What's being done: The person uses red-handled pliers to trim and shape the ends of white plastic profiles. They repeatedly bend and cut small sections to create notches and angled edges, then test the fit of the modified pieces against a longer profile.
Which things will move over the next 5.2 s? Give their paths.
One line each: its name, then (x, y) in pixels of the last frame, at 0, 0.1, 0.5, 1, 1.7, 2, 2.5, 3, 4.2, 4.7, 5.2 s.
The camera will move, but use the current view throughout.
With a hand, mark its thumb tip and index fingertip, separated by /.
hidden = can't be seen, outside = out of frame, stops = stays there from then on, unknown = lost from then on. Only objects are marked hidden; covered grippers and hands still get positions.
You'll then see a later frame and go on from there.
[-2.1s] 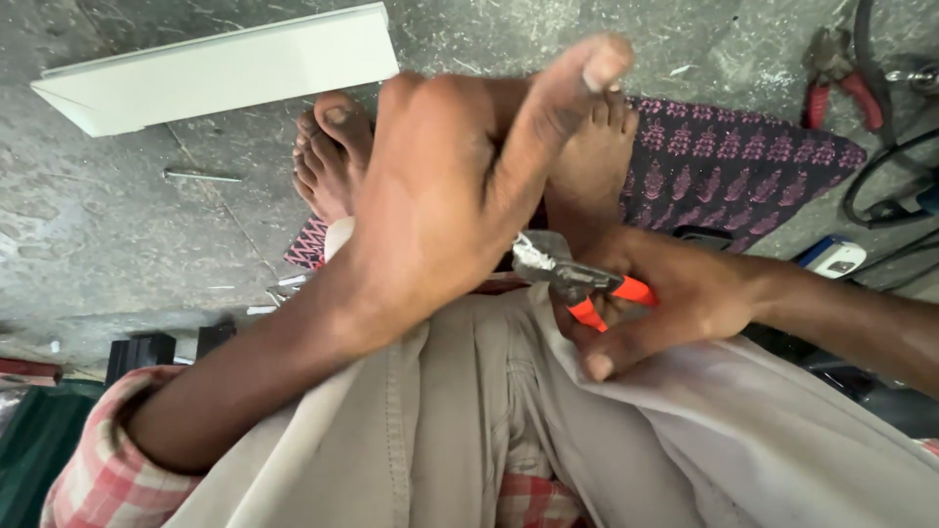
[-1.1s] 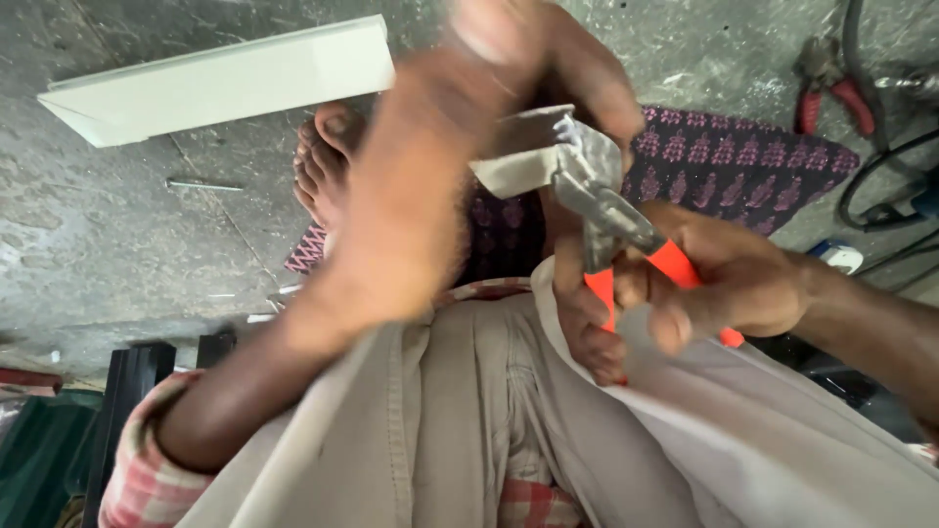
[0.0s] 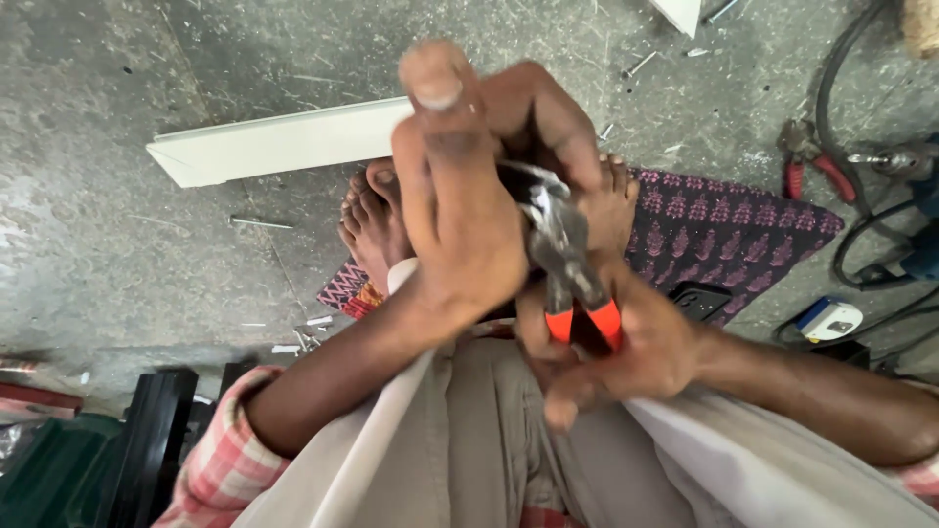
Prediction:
orange-red handled cutting pliers: (572, 282) (561, 280) (531, 255) (547, 265) (506, 280) (501, 237) (600, 133) (665, 166) outside outside outside
short angle-cut white profile piece: (531, 188) (510, 189) (438, 183) (406, 220) (432, 204) (399, 201) outside outside (521, 151) (535, 168) (498, 129)
left hand: (501, 164)/(547, 172) (448, 140)/(543, 167) (386, 202)/(467, 73) (225, 256)/(446, 71) (328, 224)/(450, 104) (287, 211)/(414, 78) (522, 155)/(547, 188) (463, 144)/(468, 135) (467, 207)/(525, 140) (508, 197)/(535, 138) (487, 157)/(475, 103)
right hand: (538, 410)/(566, 364) (533, 363)/(554, 351) (513, 287)/(508, 243) (517, 297)/(542, 291) (488, 322)/(501, 334) (503, 270)/(527, 288) (583, 171)/(545, 147) (667, 239)/(638, 195) outside outside outside

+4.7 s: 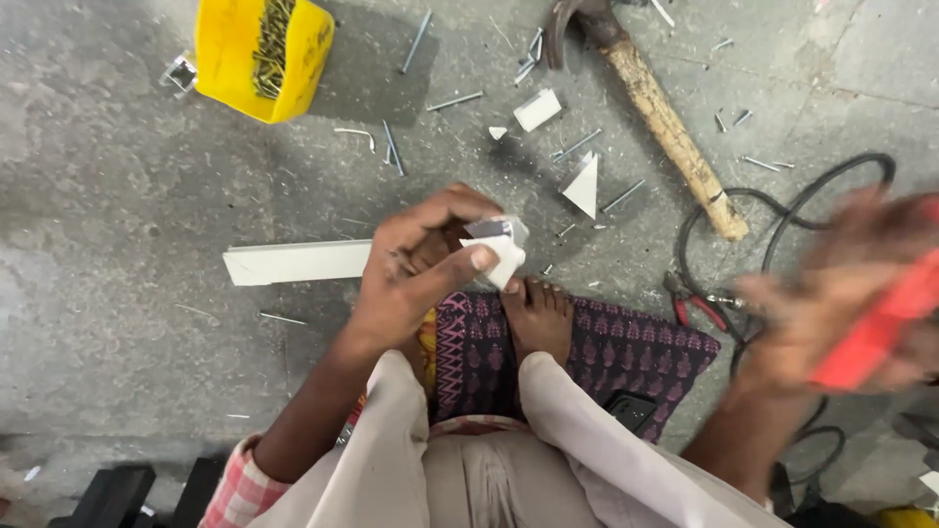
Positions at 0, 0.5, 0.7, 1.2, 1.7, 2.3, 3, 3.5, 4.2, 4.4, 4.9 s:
orange-red handled cutting pliers: (888, 323) (870, 342) (728, 261) (567, 292) (568, 283) (570, 286) (547, 284) (545, 311) (565, 301) (562, 292) (545, 275)
short angle-cut white profile piece: (496, 249) (474, 225) (486, 221) (521, 247) (513, 270) (499, 268) (502, 241) (502, 253) (505, 256) (510, 245) (498, 232)
left hand: (483, 253)/(497, 223) (472, 231)/(466, 204) (484, 241)/(474, 200) (517, 265)/(506, 211) (521, 289)/(511, 224) (504, 288)/(495, 230) (507, 256)/(503, 212) (506, 258)/(523, 227) (508, 268)/(527, 229) (514, 262)/(526, 220) (504, 240)/(502, 210)
right hand: (852, 329)/(915, 217) (912, 300)/(914, 181) (663, 289)/(648, 222) (545, 292)/(550, 234) (543, 286)/(579, 232) (546, 272)/(574, 259) (537, 284)/(535, 235) (508, 315)/(519, 261) (525, 294)/(556, 268) (524, 282)/(555, 277) (520, 271)/(546, 272)

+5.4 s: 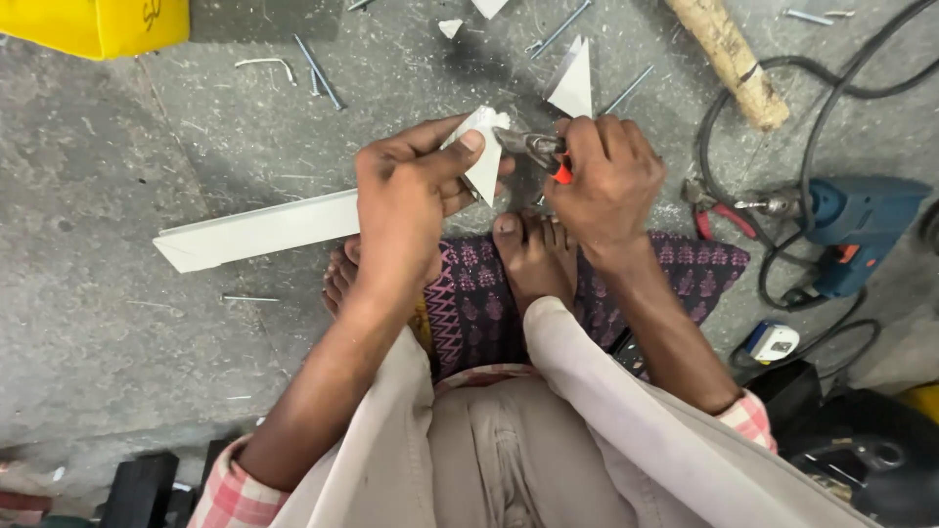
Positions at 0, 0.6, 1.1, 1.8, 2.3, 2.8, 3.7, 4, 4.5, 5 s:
orange-red handled cutting pliers: (552, 157) (560, 206) (559, 201) (557, 203) (552, 202) (550, 171) (610, 142) (535, 199) (512, 204) (545, 197)
short angle-cut white profile piece: (478, 148) (485, 164) (482, 166) (483, 168) (485, 166) (461, 162) (414, 138) (435, 138) (478, 126) (493, 127)
left hand: (473, 135)/(483, 116) (482, 176)/(500, 135) (491, 184)/(495, 136) (487, 186)/(491, 141) (482, 170)/(489, 123) (459, 149)/(463, 123) (427, 146)/(430, 101) (435, 156)/(401, 102) (459, 175)/(459, 117) (459, 175)/(475, 133)
right hand: (562, 143)/(569, 137) (527, 208)/(538, 176) (526, 204)/(559, 162) (530, 213)/(561, 171) (520, 206)/(555, 195) (558, 176)/(570, 144) (563, 156)/(574, 118) (510, 212)/(523, 138) (486, 202)/(539, 92) (517, 175)/(539, 101)

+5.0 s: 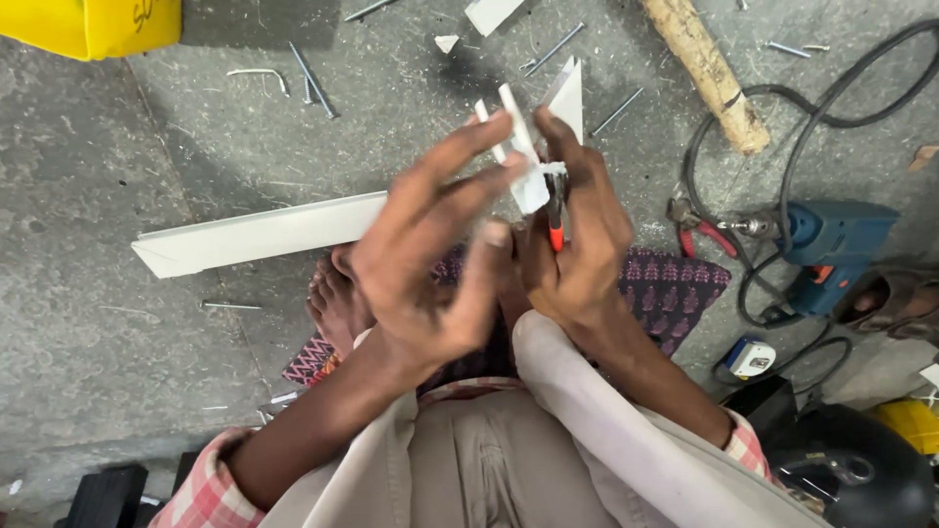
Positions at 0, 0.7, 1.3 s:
orange-red handled cutting pliers: (556, 220) (536, 245) (535, 263)
short angle-cut white profile piece: (516, 153) (476, 234) (497, 254)
left hand: (480, 198)/(497, 157) (407, 145)/(435, 184) (478, 171)/(483, 177)
right hand: (528, 197)/(556, 126) (506, 217)/(510, 141) (477, 251)/(497, 214)

